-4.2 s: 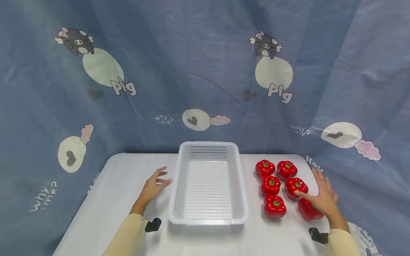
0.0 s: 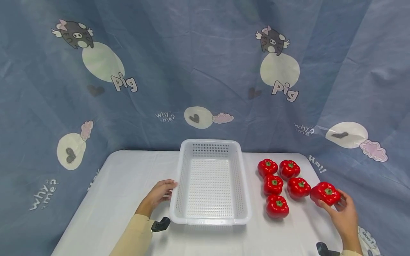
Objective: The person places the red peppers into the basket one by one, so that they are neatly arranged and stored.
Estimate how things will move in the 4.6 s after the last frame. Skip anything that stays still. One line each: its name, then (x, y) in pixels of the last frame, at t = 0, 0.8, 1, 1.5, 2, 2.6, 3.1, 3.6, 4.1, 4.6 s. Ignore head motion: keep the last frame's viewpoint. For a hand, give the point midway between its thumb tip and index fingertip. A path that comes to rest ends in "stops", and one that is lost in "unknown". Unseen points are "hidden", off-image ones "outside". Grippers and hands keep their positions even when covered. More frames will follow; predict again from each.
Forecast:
red bell pepper: (325, 194) (322, 181) (318, 177) (301, 165) (285, 160) (274, 157) (263, 156) (249, 152) (236, 150) (226, 153)
right hand: (324, 193) (319, 179) (315, 176) (297, 164) (280, 158) (270, 155) (259, 154) (245, 150) (232, 148) (222, 151)

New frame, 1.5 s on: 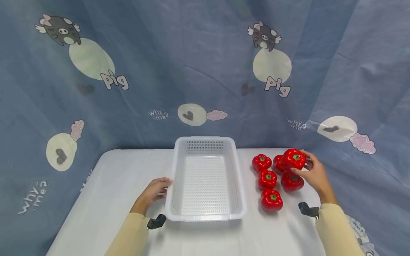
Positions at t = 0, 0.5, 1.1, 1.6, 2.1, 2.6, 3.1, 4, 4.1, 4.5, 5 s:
red bell pepper: (293, 160) (278, 156) (268, 153) (257, 152) (243, 148) (230, 147) (220, 150) (211, 150) (210, 149) (202, 151) (196, 153)
right hand: (290, 159) (274, 154) (263, 151) (253, 150) (239, 147) (226, 145) (217, 148) (207, 147) (205, 147) (198, 148) (192, 152)

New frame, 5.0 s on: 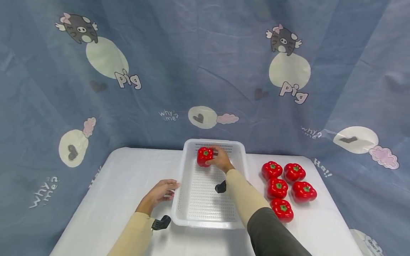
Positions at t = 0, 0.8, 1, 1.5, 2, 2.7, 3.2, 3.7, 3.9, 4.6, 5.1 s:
right hand: (201, 154) (198, 154) (197, 154) (203, 152) (211, 159) (230, 165) (247, 173) (262, 181) (267, 185) (275, 195) (275, 199)

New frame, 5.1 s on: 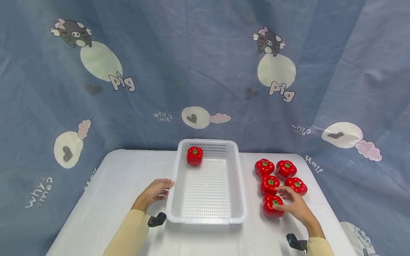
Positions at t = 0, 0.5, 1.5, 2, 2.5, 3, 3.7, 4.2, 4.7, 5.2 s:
red bell pepper: (274, 206) (274, 206) (273, 206) (273, 206) (272, 205) (272, 200) (265, 186) (257, 177) (247, 168) (237, 165)
right hand: (267, 195) (266, 198) (267, 202) (267, 203) (268, 201) (268, 195) (260, 182) (252, 173) (242, 165) (232, 163)

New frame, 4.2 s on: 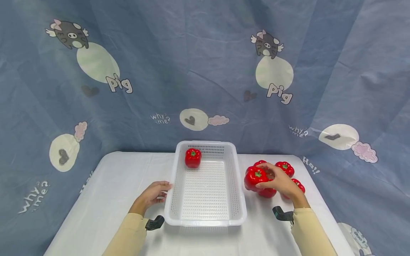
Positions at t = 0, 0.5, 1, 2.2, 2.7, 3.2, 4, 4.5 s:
red bell pepper: (256, 179) (246, 170) (235, 167) (209, 169) (203, 170) (196, 171) (190, 174) (189, 174)
right hand: (251, 174) (241, 167) (231, 165) (203, 165) (197, 166) (191, 168) (185, 171) (184, 171)

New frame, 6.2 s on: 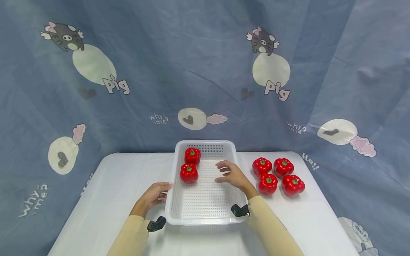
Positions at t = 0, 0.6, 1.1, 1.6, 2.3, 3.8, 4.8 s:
red bell pepper: (268, 184) (268, 184) (268, 184) (268, 184) (268, 184) (263, 185) (259, 180)
right hand: (209, 172) (230, 171) (249, 172) (259, 174) (259, 180) (256, 181) (252, 175)

